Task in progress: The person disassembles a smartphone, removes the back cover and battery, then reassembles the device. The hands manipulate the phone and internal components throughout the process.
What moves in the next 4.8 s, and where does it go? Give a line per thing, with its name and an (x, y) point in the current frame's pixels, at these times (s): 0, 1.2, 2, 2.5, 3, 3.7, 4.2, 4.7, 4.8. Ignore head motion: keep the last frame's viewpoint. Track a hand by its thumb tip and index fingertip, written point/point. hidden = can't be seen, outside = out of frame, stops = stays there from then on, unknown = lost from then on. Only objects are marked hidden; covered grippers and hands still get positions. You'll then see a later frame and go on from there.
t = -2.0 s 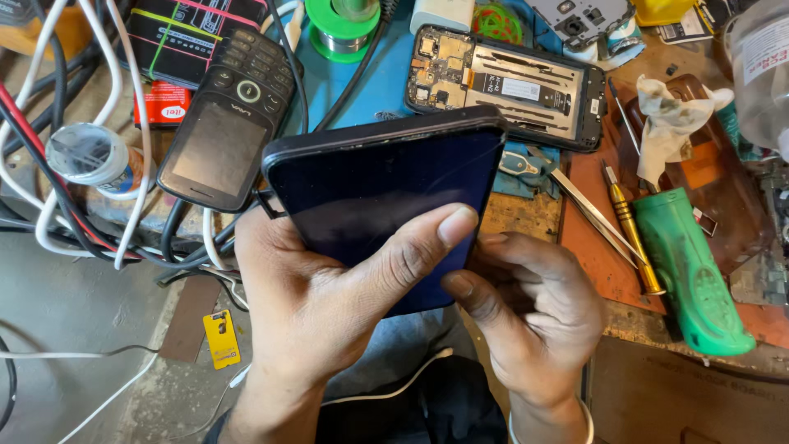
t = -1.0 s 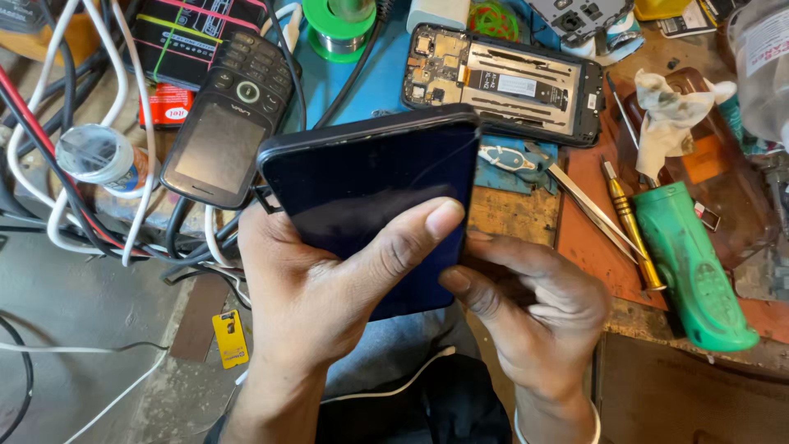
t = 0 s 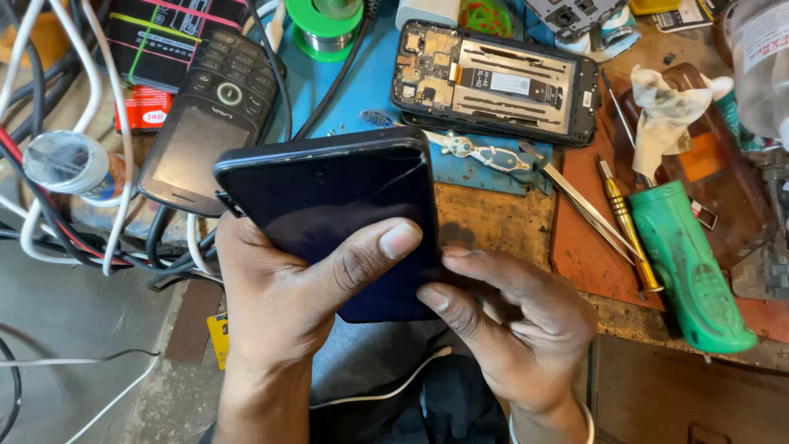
black smartphone: (343, 220) (482, 175) (314, 174) (368, 122) (378, 134) (385, 140) (163, 178) (97, 196) (107, 196)
SIM card tray: (228, 203) hidden hidden hidden (476, 248) (473, 251) (431, 208) (386, 163) (377, 153)
left hand: (401, 234)/(386, 199) (414, 334)/(408, 292) (444, 269)/(311, 165) (447, 231)/(295, 105) (448, 227)/(308, 89) (445, 228)/(315, 89) (252, 290)/(200, 100) (72, 295)/(215, 163) (86, 290)/(217, 167)
right hand: (436, 297)/(461, 255) (485, 282)/(571, 185) (446, 286)/(509, 236) (469, 265)/(487, 230) (481, 262)/(486, 232) (484, 259)/(493, 235) (469, 219)/(482, 197) (348, 147)/(359, 109) (364, 155)/(373, 121)

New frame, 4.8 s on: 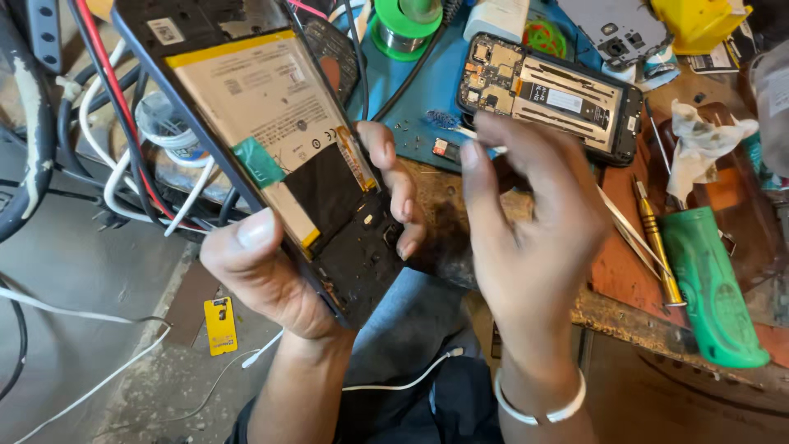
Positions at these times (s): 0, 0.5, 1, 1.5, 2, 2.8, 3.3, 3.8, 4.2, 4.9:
black smartphone: (274, 150) (365, 156) (389, 154) (445, 208) (377, 196) (355, 255) (324, 327) (362, 373) (443, 367) (450, 348)
black phone back frame: (302, 191) hidden hidden hidden hidden hidden (356, 339) (375, 379) hidden hidden
yellow-edged phone battery: (269, 126) hidden hidden hidden hidden hidden (288, 275) (324, 326) hidden hidden
left hand: (254, 227)/(351, 142) (418, 248)/(306, 107) (492, 249)/(309, 116) (499, 278)/(364, 142) (433, 262)/(312, 155) (398, 313)/(344, 184) (303, 358)/(352, 222) (301, 366)/(389, 292) (392, 331)/(465, 341) (448, 363)/(401, 300)
right hand: (477, 151)/(493, 122) (466, 324)/(478, 295) (486, 322)/(498, 285) (512, 316)/(563, 231) (479, 366)/(491, 327) (438, 392)/(469, 334) (455, 417)/(464, 370) outside/(486, 432) (526, 435)/(530, 408) (522, 384)/(530, 349)

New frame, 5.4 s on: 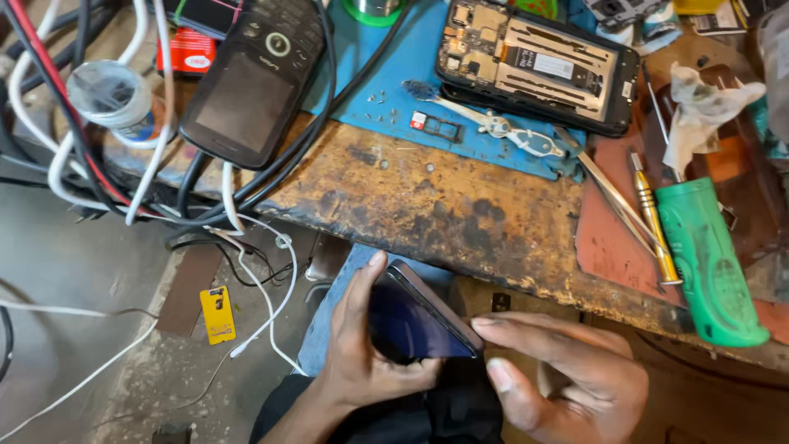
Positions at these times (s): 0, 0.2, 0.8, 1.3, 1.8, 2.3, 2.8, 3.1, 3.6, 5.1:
black smartphone: (413, 318) (422, 323) (416, 327) (434, 367) (420, 387) (414, 380) (413, 378) (414, 383) (368, 382) (274, 364)
black phone back frame: hidden hidden hidden hidden (421, 383) (441, 411) (438, 401) (449, 422) hidden (594, 278)
small orange flex cable: hidden hidden hidden hidden hidden hidden hidden hidden (341, 379) (247, 366)
yellow-edged phone battery: hidden hidden hidden hidden hidden (406, 397) (401, 392) (409, 405) (367, 410) (285, 389)
left hand: (439, 336)/(375, 253) (444, 346)/(375, 255) (426, 362)/(364, 260) outside/(429, 285) (353, 383)/(463, 380) (357, 365)/(452, 359) (340, 361)/(470, 357) (369, 434)/(453, 363) (329, 423)/(432, 314) (230, 414)/(329, 282)
right hand: (505, 368)/(504, 325) (508, 365)/(510, 323) (513, 359)/(498, 313) (497, 373)/(477, 289) (464, 383)/(474, 314) (495, 401)/(512, 346) (505, 377)/(516, 321) (520, 413)/(533, 353) outside (691, 263)/(688, 254)

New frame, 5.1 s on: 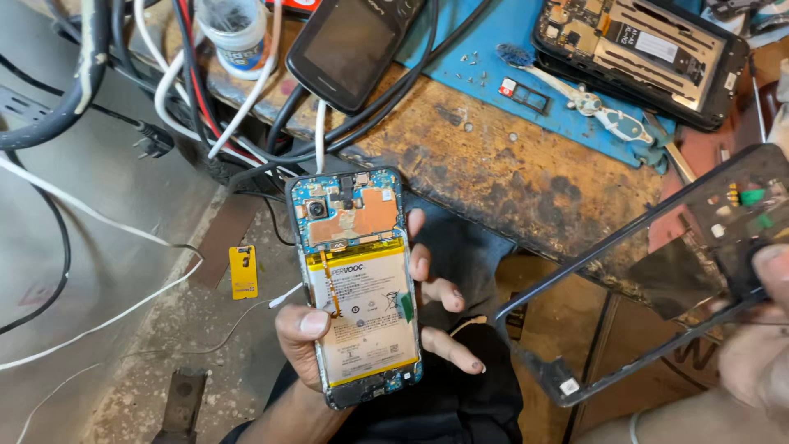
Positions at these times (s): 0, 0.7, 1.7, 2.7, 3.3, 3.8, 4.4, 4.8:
black smartphone: (355, 287) (365, 269) (392, 269) (435, 263) (440, 278) (451, 291) (470, 310) (463, 317)
black phone back frame: (660, 271) (726, 83) (545, 70) (541, 82) stops
small orange flex cable: (330, 284) (336, 266) (363, 267) (401, 255) (409, 278) (420, 317) (504, 293) (497, 229)
yellow-edged phone battery: (364, 312) (373, 294) (401, 295) (440, 290) (446, 305) (455, 315) (471, 341) (463, 344)
left hand: (313, 324)/(413, 221) (322, 303)/(422, 202) (351, 306)/(453, 201) (384, 279)/(494, 219) (393, 311)/(484, 231) (355, 280)/(488, 255) (439, 372)/(512, 304) (436, 370)/(520, 275)
right hand: (767, 271)/(761, 264) outside (606, 170)/(663, 100) (608, 321)/(662, 274) (475, 328)/(524, 281) (422, 344)/(435, 307) (551, 286)/(556, 268) (736, 171)/(716, 173)

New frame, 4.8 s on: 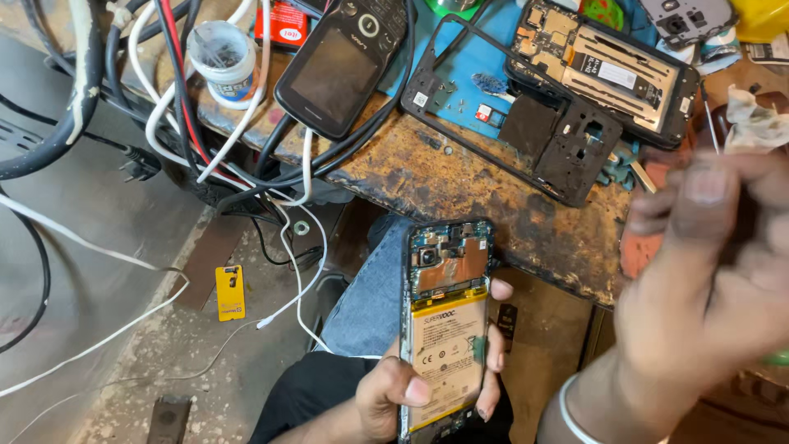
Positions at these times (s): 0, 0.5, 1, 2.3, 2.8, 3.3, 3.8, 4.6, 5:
black smartphone: (446, 333) (430, 326) (433, 326) (398, 300) (373, 315) (375, 310) (380, 316) (395, 319) (395, 314)
small orange flex cable: (476, 248) (466, 178) (456, 113) stops
yellow-edged phone battery: (446, 360) (432, 349) (441, 347) (434, 344) (559, 381) (623, 361) (665, 334) (543, 227) (543, 227)
left hand: (421, 387)/(500, 289) (396, 383)/(494, 283) (418, 392)/(471, 293) (392, 369)/(446, 303) (346, 363)/(423, 255) (351, 355)/(434, 271) (343, 366)/(439, 271) (317, 328)/(455, 290) (308, 325)/(434, 261)
right hand: (684, 191)/(669, 193) (576, 99)/(591, 51) (529, 349)/(561, 301) (500, 353)/(517, 345) (633, 380)/(642, 375) (584, 324)/(549, 313) (711, 347)/(688, 314) (524, 271)/(534, 261) (521, 285)/(531, 288)

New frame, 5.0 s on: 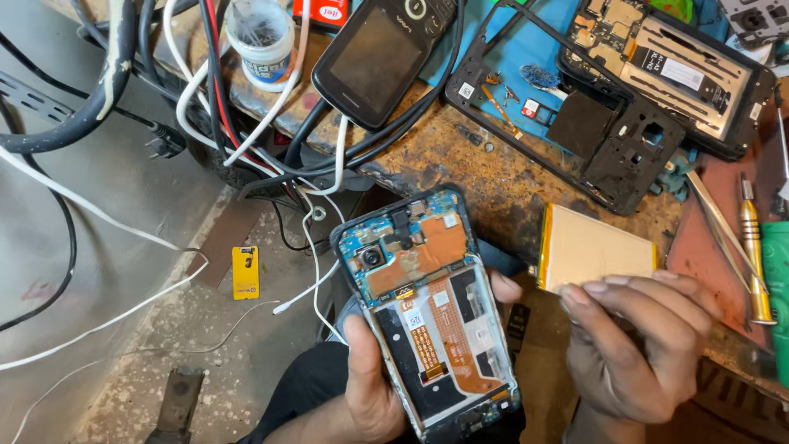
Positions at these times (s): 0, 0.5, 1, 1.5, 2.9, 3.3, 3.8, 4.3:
black smartphone: (427, 314) (439, 289) (432, 281) (430, 273) (481, 339) (503, 344) (504, 346) (496, 345)
left hand: (339, 320)/(468, 261) (375, 342)/(456, 252) (365, 334)/(439, 260) (307, 363)/(418, 250) (382, 348)/(504, 298) (432, 354)/(530, 312) (449, 361)/(529, 305) (438, 326)/(512, 327)
right hand: (558, 292)/(570, 297) (565, 278)/(572, 259) (564, 270)/(579, 264) (567, 283)/(587, 264) (758, 433)/(732, 373) (749, 434)/(717, 383) outside/(702, 394) (512, 349)/(524, 313)

